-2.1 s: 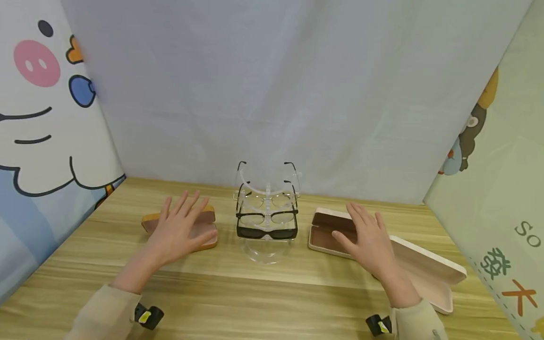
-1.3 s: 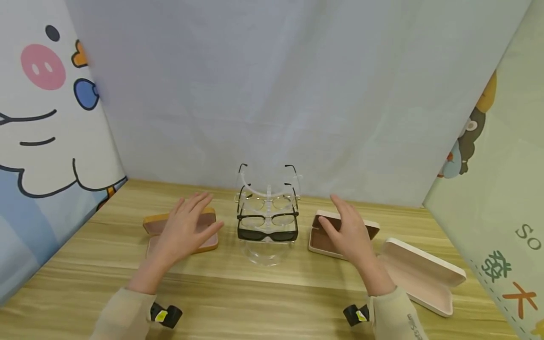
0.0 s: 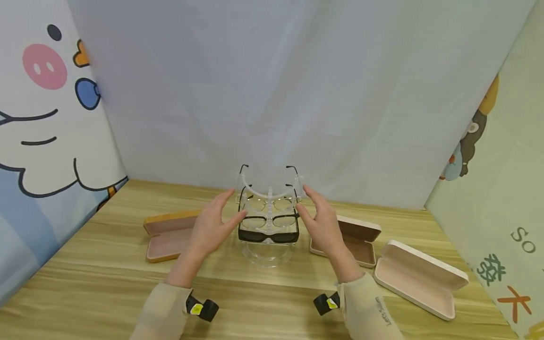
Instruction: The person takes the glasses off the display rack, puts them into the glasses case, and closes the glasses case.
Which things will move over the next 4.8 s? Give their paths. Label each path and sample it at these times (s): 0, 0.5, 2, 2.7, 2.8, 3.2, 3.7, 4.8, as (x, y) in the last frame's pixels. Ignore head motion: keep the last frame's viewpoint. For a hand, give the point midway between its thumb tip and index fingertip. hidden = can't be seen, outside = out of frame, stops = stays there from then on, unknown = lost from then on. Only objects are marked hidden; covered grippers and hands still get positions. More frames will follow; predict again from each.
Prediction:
thin silver-framed glasses: (269, 202) (269, 202) (272, 199) (283, 201) (284, 201) (289, 202) stops
left hand: (239, 198) (242, 194) (242, 190) (250, 191) stops
right hand: (295, 193) (293, 191) (296, 192) (309, 196) (310, 197) (316, 197) stops

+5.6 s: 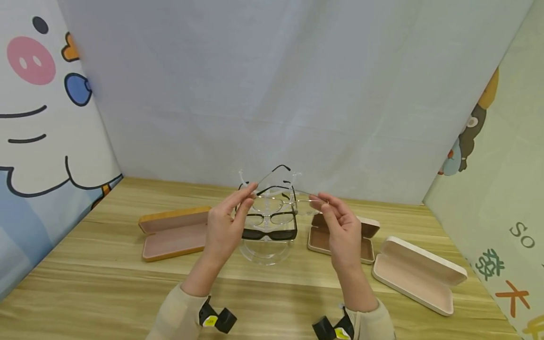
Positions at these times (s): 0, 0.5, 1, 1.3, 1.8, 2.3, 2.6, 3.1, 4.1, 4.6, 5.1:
thin silver-framed glasses: (287, 202) (287, 202) (287, 203) (287, 203) (287, 204) (296, 206) (310, 211) (331, 220) (365, 236) (378, 245) (390, 252)
left hand: (253, 190) (254, 192) (255, 194) (254, 194) (256, 195) (266, 197) (278, 204) (298, 212) (327, 223) (341, 233) (350, 234)
right hand: (314, 197) (314, 199) (315, 199) (313, 199) (314, 199) (327, 198) (336, 201) (355, 210) (387, 230) (401, 241) (413, 248)

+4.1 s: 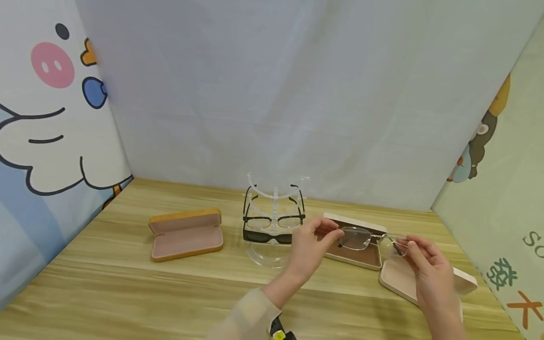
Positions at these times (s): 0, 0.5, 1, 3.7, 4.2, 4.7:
thin silver-framed glasses: (374, 241) (387, 250) (399, 258) (418, 288) stops
left hand: (335, 227) (349, 237) (358, 239) (387, 272) (388, 271) (383, 257)
right hand: (396, 236) (411, 247) (422, 255) (435, 290) unknown

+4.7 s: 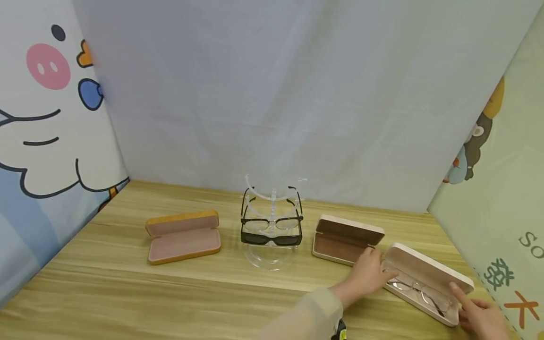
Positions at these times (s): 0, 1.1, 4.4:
left hand: (382, 258) (387, 247) (380, 262)

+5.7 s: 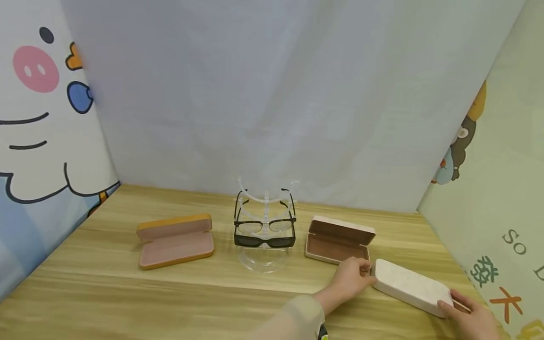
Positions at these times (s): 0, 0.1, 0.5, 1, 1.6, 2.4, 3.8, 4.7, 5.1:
left hand: (367, 266) (364, 265) (355, 262) (327, 255) (294, 241) (254, 218) (238, 211) (241, 213) (244, 220)

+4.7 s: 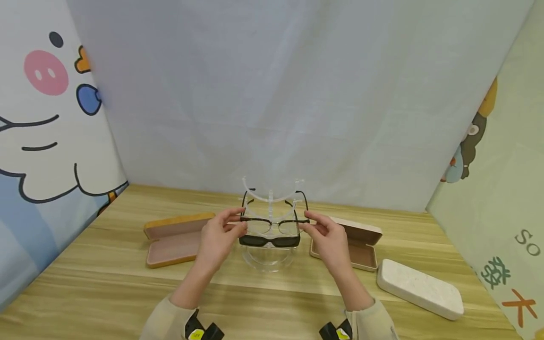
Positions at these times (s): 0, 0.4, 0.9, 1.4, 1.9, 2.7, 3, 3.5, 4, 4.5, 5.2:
black half-rim glasses: (275, 225) (280, 227) (284, 232) (293, 235) (306, 233) (323, 228) (324, 229) (326, 230) (329, 231) (332, 232) (340, 234)
left hand: (245, 213) (248, 219) (250, 224) (256, 226) (264, 223) (284, 218) (286, 218) (289, 219) (292, 219) (297, 220) (307, 221)
right hand: (298, 216) (303, 217) (310, 222) (321, 223) (335, 222) (353, 220) (354, 220) (353, 219) (353, 219) (356, 220) (363, 224)

